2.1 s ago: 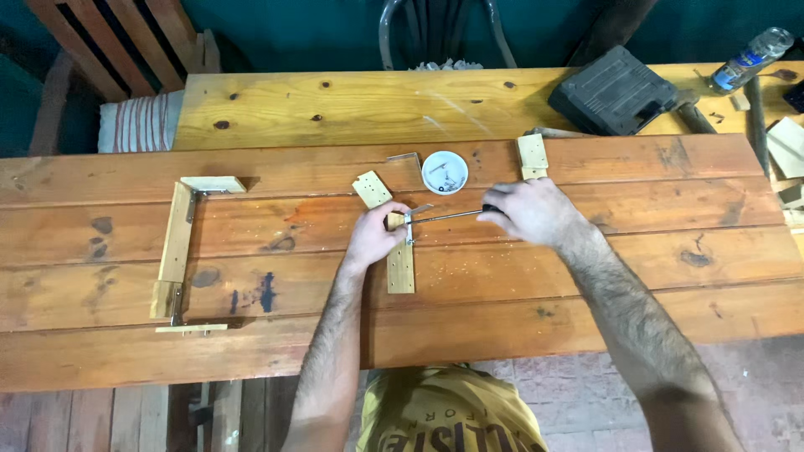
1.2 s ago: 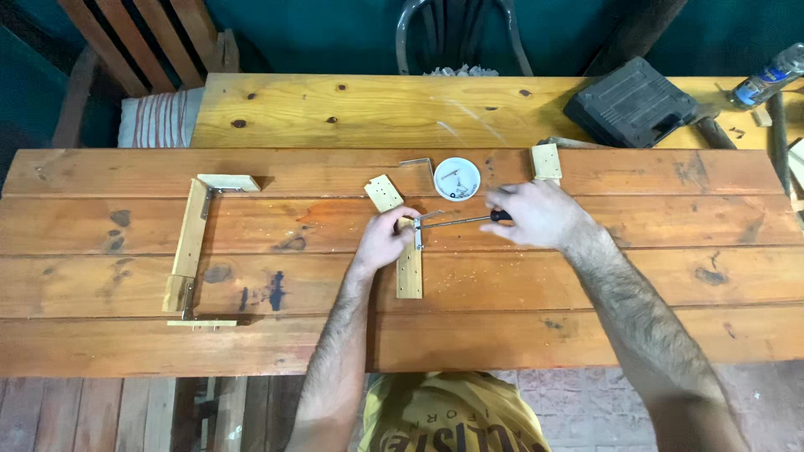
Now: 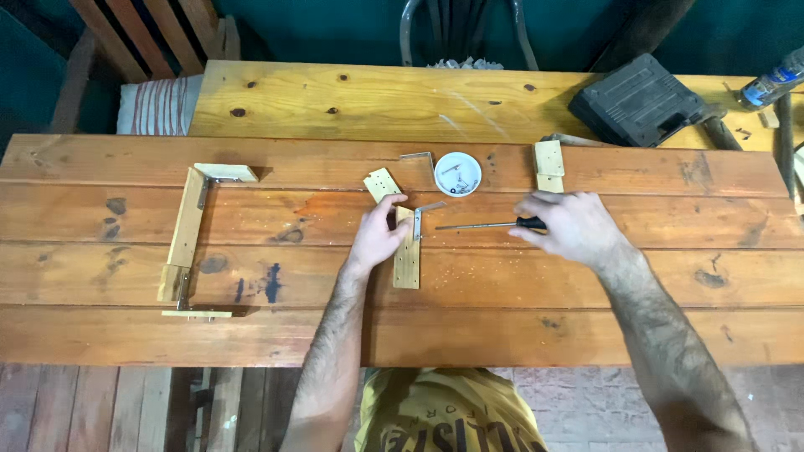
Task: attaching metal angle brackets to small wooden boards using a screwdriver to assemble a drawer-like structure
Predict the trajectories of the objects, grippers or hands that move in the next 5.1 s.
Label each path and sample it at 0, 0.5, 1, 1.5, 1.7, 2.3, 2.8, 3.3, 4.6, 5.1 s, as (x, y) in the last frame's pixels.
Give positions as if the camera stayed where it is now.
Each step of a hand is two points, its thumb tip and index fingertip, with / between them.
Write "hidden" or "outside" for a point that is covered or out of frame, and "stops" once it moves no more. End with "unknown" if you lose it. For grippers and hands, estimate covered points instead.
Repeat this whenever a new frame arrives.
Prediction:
screwdriver with black and green handle: (500, 225) (492, 232) (487, 231) (485, 231) (484, 232) (485, 230) (482, 233) (483, 234) (484, 236) (484, 241)
left hand: (410, 221)/(407, 197) (407, 226)/(407, 205) (405, 224)/(407, 205) (405, 225)/(405, 204) (409, 226)/(407, 203) (410, 228)/(409, 202) (411, 228)/(408, 202) (410, 228)/(408, 203) (418, 239)/(409, 208) (419, 237)/(409, 209)
right hand: (518, 232)/(524, 217) (516, 242)/(518, 227) (509, 229)/(511, 228) (510, 232)/(511, 230) (508, 233)/(508, 231) (509, 228)/(515, 229) (498, 234)/(510, 235) (498, 243)/(507, 229) (504, 246)/(514, 232) (502, 252)/(512, 241)

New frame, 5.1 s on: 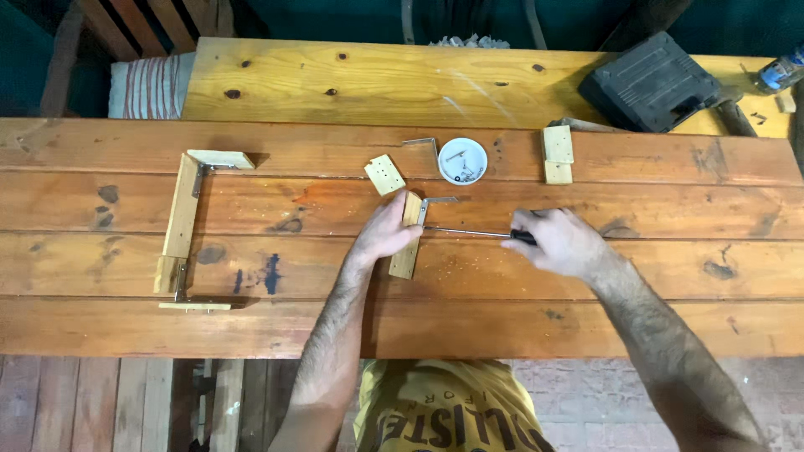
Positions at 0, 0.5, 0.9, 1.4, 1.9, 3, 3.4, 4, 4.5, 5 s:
left hand: (424, 228)/(413, 199) (423, 228)/(413, 202) (428, 225)/(414, 202) (425, 227)/(413, 202) (426, 227)/(409, 208) (413, 196)/(414, 203) stops
right hand: (509, 244)/(520, 233) (507, 253)/(515, 235) (508, 240)/(517, 256) (506, 241)/(515, 237) (507, 247)/(513, 239) (501, 249)/(505, 262) (510, 257)/(510, 243) (506, 246)/(504, 252) (511, 256)/(509, 243) (515, 253)/(489, 241)

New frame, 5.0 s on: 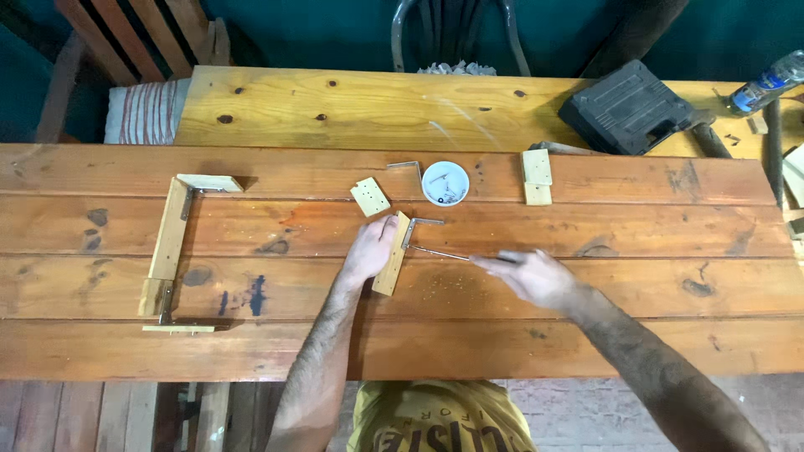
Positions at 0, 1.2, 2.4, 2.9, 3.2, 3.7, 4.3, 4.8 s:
left hand: (394, 216)/(402, 223) (396, 213)/(401, 216) (396, 213)/(402, 218) (398, 211)/(404, 222) (397, 214)/(402, 230) (398, 215)/(396, 241) stops
right hand: (497, 272)/(471, 261) (487, 271)/(478, 265) (496, 265)/(494, 259) (490, 264)/(483, 253) (496, 266)/(490, 258) (493, 256)/(491, 258) (495, 265)/(496, 259) (492, 264)/(497, 260)

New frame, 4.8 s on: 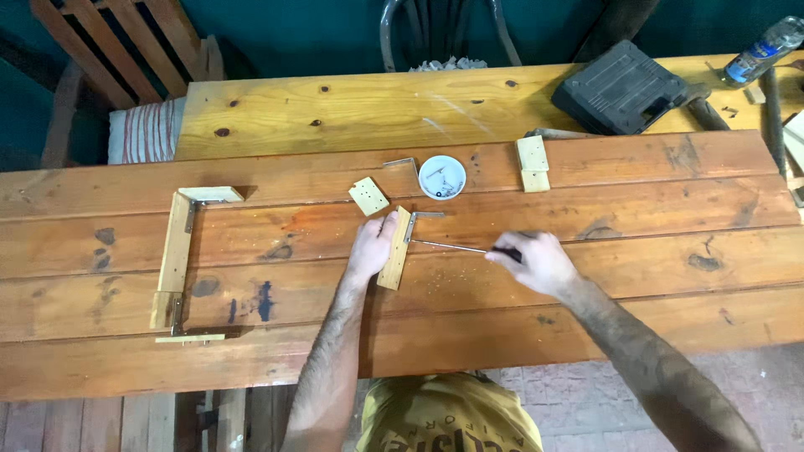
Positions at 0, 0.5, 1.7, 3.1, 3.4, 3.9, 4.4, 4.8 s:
right hand: (493, 255)/(498, 251) (490, 260)/(497, 247) (486, 247)/(503, 253) (494, 257)/(498, 247) (493, 256)/(495, 258) (491, 267)/(494, 245) (490, 259)/(496, 255) (484, 269)/(492, 253)

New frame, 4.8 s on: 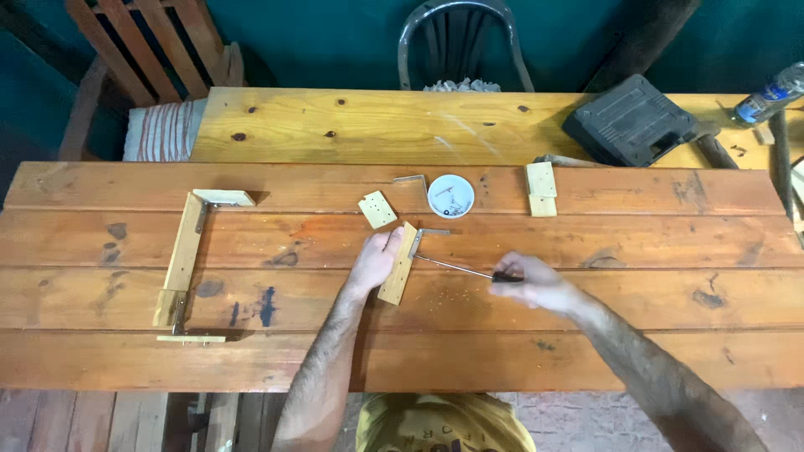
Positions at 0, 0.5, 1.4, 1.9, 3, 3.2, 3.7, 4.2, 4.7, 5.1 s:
screwdriver with black and green handle: (477, 272) (481, 272) (490, 235) (458, 239) stops
long wooden board with angle bracket: (398, 265) (398, 265) (401, 261) (397, 262) (362, 247) (369, 254) (380, 269) (384, 280) (412, 287) (397, 277)
small wooden board with drilled holes: (377, 210) (377, 210) (377, 210) (377, 210) (387, 222) (391, 222) (402, 208) (393, 221) (388, 230) (374, 225)
left hand: (399, 230)/(401, 253) (402, 229)/(403, 252) (402, 238)/(408, 233) (409, 254)/(402, 233) (363, 223)/(353, 199) (371, 226)/(366, 208) (387, 232)/(383, 221) (403, 239)/(397, 213) (404, 242)/(395, 226) (392, 229)/(384, 220)
right hand: (487, 290)/(496, 275) (497, 277)/(498, 275) (493, 252)/(501, 239) (464, 255)/(473, 232) (395, 238)/(384, 211) (397, 244)/(392, 203) (409, 221)/(413, 206) (403, 236)/(404, 222) (405, 240)/(404, 228) (406, 246)/(404, 219)

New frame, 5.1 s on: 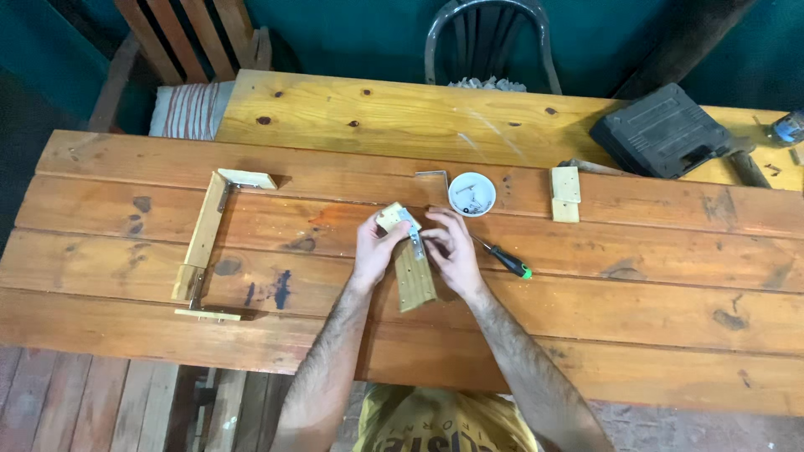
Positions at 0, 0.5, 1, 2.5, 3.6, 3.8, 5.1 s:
long wooden board with angle bracket: (415, 272) (414, 258) (419, 258) (424, 252) stops
left hand: (413, 224)/(405, 214) (411, 221)/(399, 212) (406, 219)/(396, 213) (395, 221)/(389, 207) (365, 206)/(393, 188) (345, 207)/(387, 196) (388, 211)/(387, 203)
right hand: (425, 242)/(426, 215) (424, 246)/(412, 237) (420, 246)/(415, 236) stops

